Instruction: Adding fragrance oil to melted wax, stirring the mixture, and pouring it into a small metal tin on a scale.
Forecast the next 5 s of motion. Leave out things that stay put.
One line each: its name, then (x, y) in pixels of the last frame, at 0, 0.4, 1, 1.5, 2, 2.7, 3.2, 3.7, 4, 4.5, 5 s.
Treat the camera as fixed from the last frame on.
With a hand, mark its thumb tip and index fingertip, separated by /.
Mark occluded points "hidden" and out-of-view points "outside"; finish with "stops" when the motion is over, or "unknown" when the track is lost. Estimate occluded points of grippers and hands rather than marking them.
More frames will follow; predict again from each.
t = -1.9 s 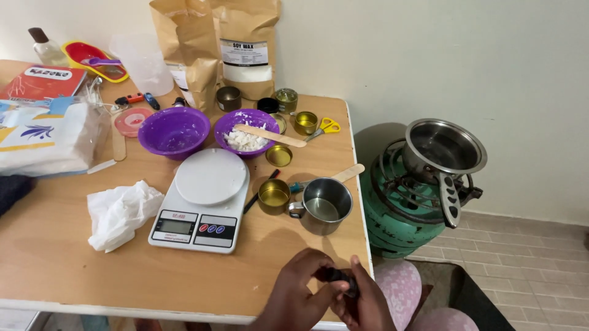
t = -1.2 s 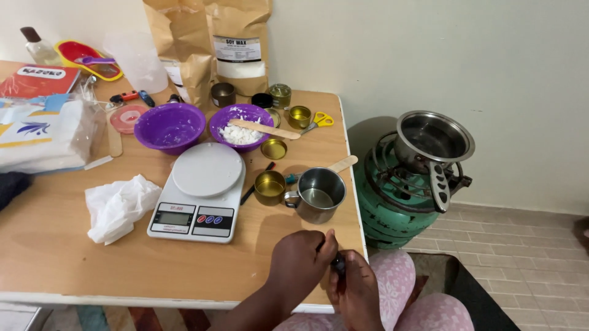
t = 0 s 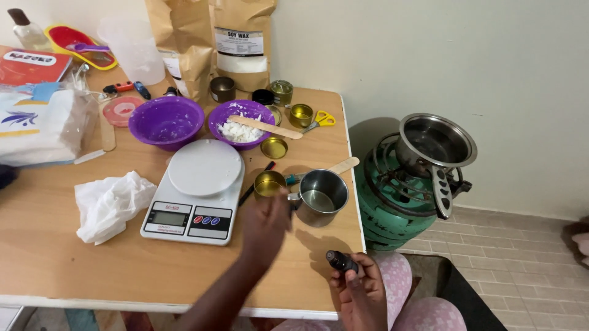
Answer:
small dark fragrance oil bottle: (342, 262) (366, 243) (382, 178) (366, 171) (358, 171) (354, 173) (354, 172) (355, 172) (354, 171) (352, 173) (349, 175)
left hand: (284, 192)/(287, 225) (249, 149)/(255, 176) (285, 173)/(274, 192) (281, 167)/(278, 190) stops
right hand: (352, 272)/(354, 259) (378, 253)/(375, 239) (400, 186)/(394, 189) (383, 170)/(379, 167) (374, 170)/(374, 166) (370, 172)/(372, 166) (370, 172)/(373, 164) (371, 171)/(374, 164) (370, 170)/(372, 162) (367, 172)/(371, 164) (363, 174)/(367, 165)

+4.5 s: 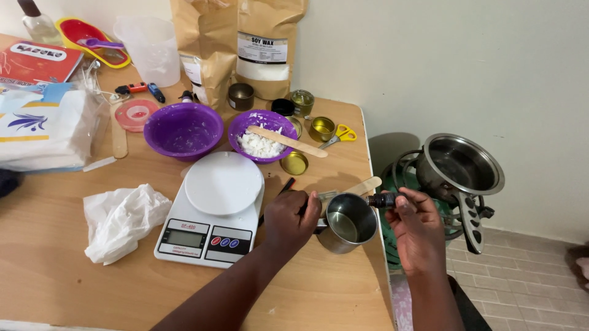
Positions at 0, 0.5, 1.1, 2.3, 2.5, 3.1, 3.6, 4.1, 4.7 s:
small dark fragrance oil bottle: (383, 200) (380, 202) (381, 202) (376, 202) (375, 203) (373, 205) stops
right hand: (401, 202)/(403, 191) (398, 204)/(400, 193) (397, 203)/(400, 192) (393, 202)/(396, 193) (392, 203)/(396, 192) (388, 205)/(392, 193) (385, 204)/(388, 193) (392, 204)/(391, 196) (392, 203)/(391, 196)

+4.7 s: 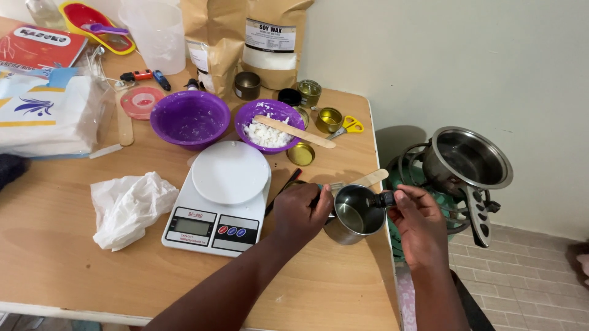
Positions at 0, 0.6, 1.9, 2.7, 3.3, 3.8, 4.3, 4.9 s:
small dark fragrance oil bottle: (382, 200) (381, 201) (381, 202) (382, 201) (381, 199) (378, 200) (377, 200) (400, 196)
right hand: (401, 194)/(400, 188) (398, 195)/(399, 188) (398, 196)/(399, 190) (400, 193)/(399, 189) (398, 192)/(401, 187) (391, 192)/(397, 186) (383, 195)/(393, 186) (415, 194)/(405, 196)

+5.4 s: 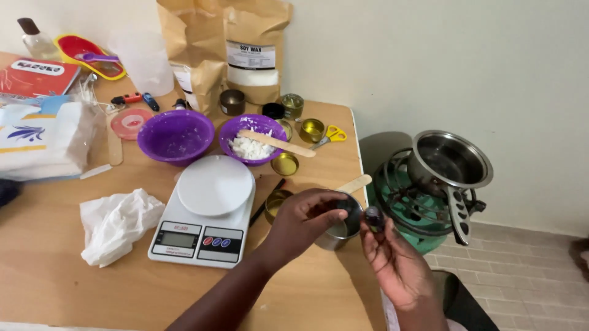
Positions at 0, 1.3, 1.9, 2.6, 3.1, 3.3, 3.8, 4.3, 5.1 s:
small dark fragrance oil bottle: (375, 219) (345, 252) (337, 258) (321, 215) (321, 169) stops
small black bottle cap: hidden (340, 235) (331, 244) (315, 204) (318, 183) (319, 177) (321, 164) stops
wooden stirring stick: (352, 186) (352, 186) (352, 186) (352, 186) (347, 190) (355, 185) (382, 175) (413, 170) (351, 185)
left hand: (345, 213)/(346, 201) (338, 240)/(351, 228) (331, 247)/(342, 235) (309, 207)/(320, 196) (325, 168)/(329, 162) (324, 166)/(326, 161) (322, 182)/(324, 179) (317, 194)/(321, 194) (313, 196)/(303, 222)
right hand: (390, 226)/(378, 213) (362, 237)/(337, 263) (352, 257)/(328, 280) (370, 230)/(364, 256) (361, 178)/(364, 185) (377, 173)/(377, 176) (430, 160)/(425, 160) (482, 161)/(479, 164) (363, 181)/(364, 180)

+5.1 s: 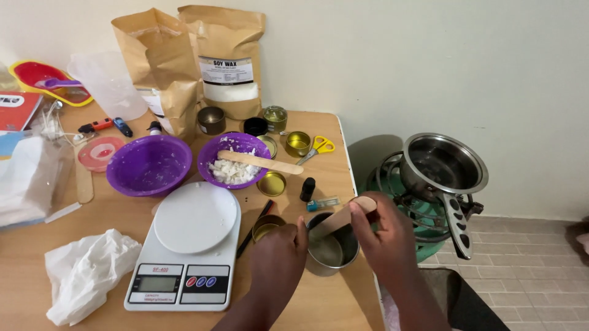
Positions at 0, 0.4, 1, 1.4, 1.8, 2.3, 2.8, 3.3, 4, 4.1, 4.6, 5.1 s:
steel mug with handle: (330, 244) (329, 246) (330, 247) (329, 248) (328, 250) (328, 249) (331, 249) (329, 250) (331, 249) (331, 248) (333, 250) (338, 267)
wooden stirring stick: (341, 219) (353, 238) (357, 229) (343, 240) (333, 236) (332, 236) (333, 238) (329, 238) (345, 253) (356, 246) (378, 261) (399, 307)
left hand: (302, 223)/(293, 252) (302, 224)/(292, 253) (304, 224)/(292, 255) (303, 224)/(294, 253) (304, 224)/(295, 252) (304, 224)/(294, 252) (303, 223)/(294, 252) (304, 224)/(295, 250) (304, 223)/(294, 252) (303, 223)/(295, 252) (308, 224)/(296, 256) (305, 228)/(295, 265)
right hand: (354, 209)/(355, 206) (362, 218)/(360, 216) (365, 210)/(365, 210) (349, 219)/(347, 221) (345, 220)/(339, 217) (342, 223)/(335, 221) (347, 219)/(339, 222) (339, 225)/(332, 224) (350, 229)/(349, 236) (360, 223)/(360, 233) (400, 256)/(392, 243) (426, 309)/(418, 295)

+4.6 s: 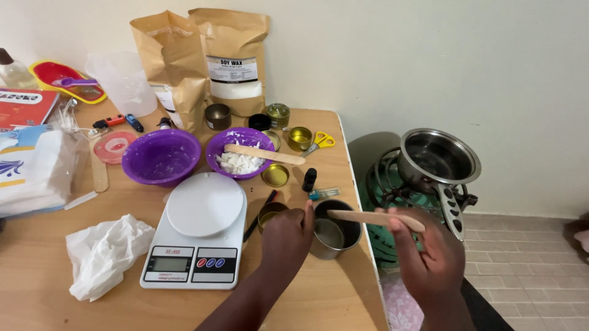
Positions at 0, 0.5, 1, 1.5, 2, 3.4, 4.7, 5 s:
steel mug with handle: (334, 228) (339, 240) (338, 240) (336, 240) (310, 222) (201, 187) (192, 189) (208, 189)
wooden stirring stick: (374, 219) (391, 262) (389, 261) (379, 249) (331, 194) (215, 145) (205, 145) (222, 149)
small gold metal tin: (271, 214) (271, 214) (271, 214) (271, 214) hidden (243, 209) (239, 207) (283, 232)
white digital kitchen scale: (198, 230) (198, 230) (198, 230) (198, 230) (198, 230) (198, 230) (217, 247) (262, 268)
thin black and red pen: (259, 216) (259, 216) (259, 216) (259, 216) hidden hidden (263, 207) (294, 216)
left hand: (311, 207)/(300, 237) (308, 208)/(300, 242) (302, 206)/(293, 234) (297, 206)/(287, 231) (273, 191)/(269, 210) (150, 178)/(151, 195) (138, 182)/(127, 205) (158, 182)/(148, 203)
right hand: (395, 224)/(388, 215) (419, 274)/(412, 264) (419, 271)/(417, 263) (417, 248)/(410, 242) (389, 197)/(377, 193) (217, 227)/(245, 175) (231, 297)/(230, 266) (281, 330)/(278, 296)

